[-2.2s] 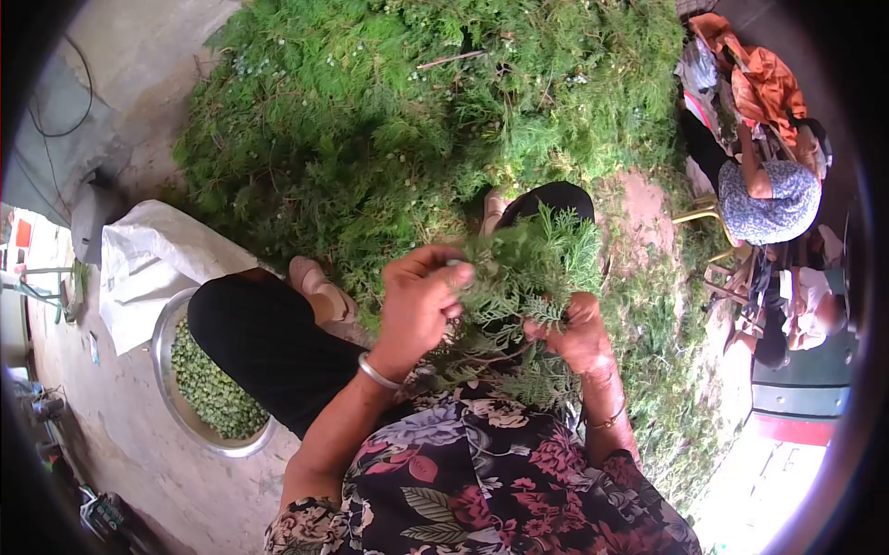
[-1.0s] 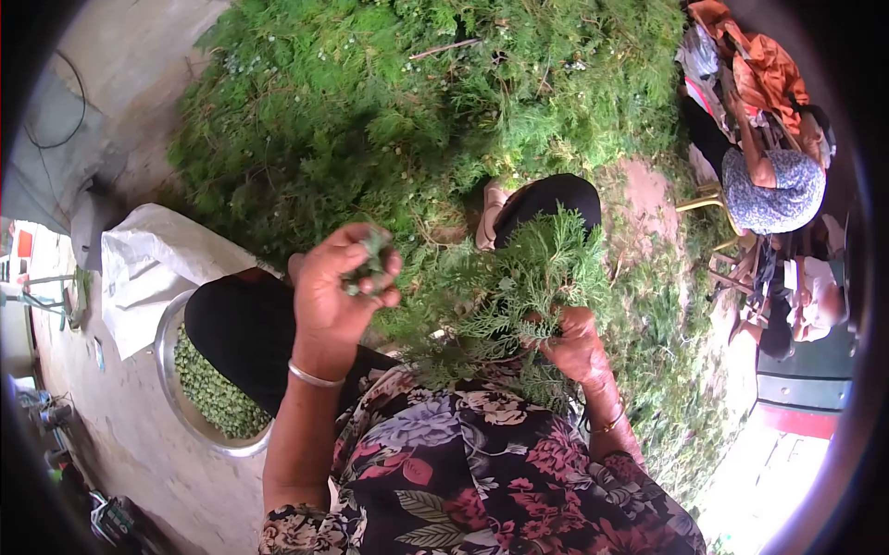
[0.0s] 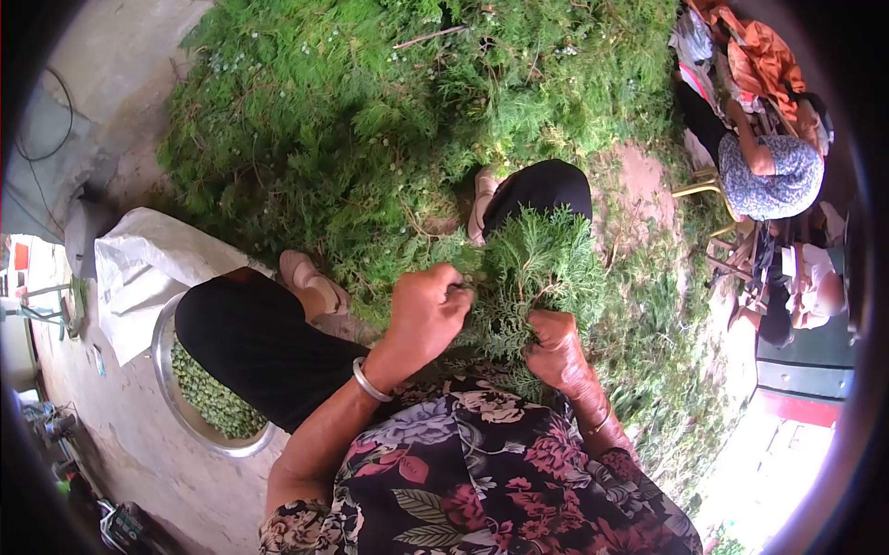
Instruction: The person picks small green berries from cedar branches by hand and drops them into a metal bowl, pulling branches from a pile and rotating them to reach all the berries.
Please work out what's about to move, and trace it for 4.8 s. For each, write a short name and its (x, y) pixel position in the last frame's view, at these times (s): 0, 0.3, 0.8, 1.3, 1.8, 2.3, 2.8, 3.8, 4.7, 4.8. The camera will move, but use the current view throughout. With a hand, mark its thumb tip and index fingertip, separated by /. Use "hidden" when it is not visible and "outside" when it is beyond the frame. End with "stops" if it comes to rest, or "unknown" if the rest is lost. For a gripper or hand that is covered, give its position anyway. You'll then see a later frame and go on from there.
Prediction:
leafy cedar branch with berries: (514, 302) (501, 306) (493, 311) (511, 295) (500, 281) (503, 285) (537, 270) (515, 302) (444, 310) (447, 316)
leafy cedar sprig: hidden hidden hidden hidden hidden hidden hidden (556, 241) (637, 274) (632, 294)
handful of small green berries: (266, 286) (246, 291) hidden hidden hidden hidden hidden hidden hidden hidden
handful of small green berries: hidden hidden hidden hidden hidden hidden (337, 294) (479, 246) hidden hidden
left hand: (471, 285)/(463, 279) (231, 271)/(232, 255) (137, 359)/(128, 354) (463, 297)/(482, 281) (419, 327)/(427, 309) (436, 301)/(427, 267) (311, 273)/(337, 272) (494, 256)/(489, 242) (389, 318)/(384, 287) (399, 329)/(389, 292)
right hand: (532, 346)/(539, 335) (537, 345)/(546, 336) (533, 342)/(543, 335) (533, 348)/(545, 339) (524, 344)/(526, 335) (507, 370)/(501, 343) (518, 325)/(528, 296) (568, 316)/(557, 313) (644, 302)/(656, 288) (637, 322)/(655, 305)

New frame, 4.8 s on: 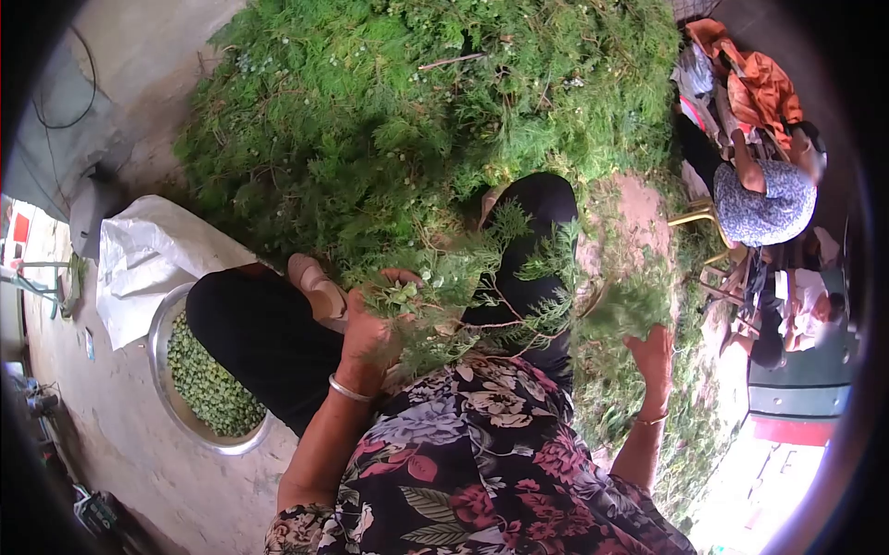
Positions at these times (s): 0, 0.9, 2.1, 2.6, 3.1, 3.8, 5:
leafy cedar branch with berries: (465, 305) (477, 290) (451, 342) (445, 355) (444, 347) (437, 351) (446, 349)
handful of small green berries: hidden hidden (401, 354) hidden hidden (348, 337) hidden
left hand: (421, 314)/(412, 281) (401, 296)/(406, 285) (388, 311)/(405, 324) (397, 332)/(400, 322) (355, 331)/(340, 313) (347, 326)/(357, 319) (426, 328)/(409, 314)
right hand: (633, 331)/(650, 316) (460, 320)/(466, 290) (441, 331)/(442, 328) (436, 321)/(435, 347) (428, 346)/(432, 350) (425, 345)/(437, 352) (437, 330)/(440, 343)

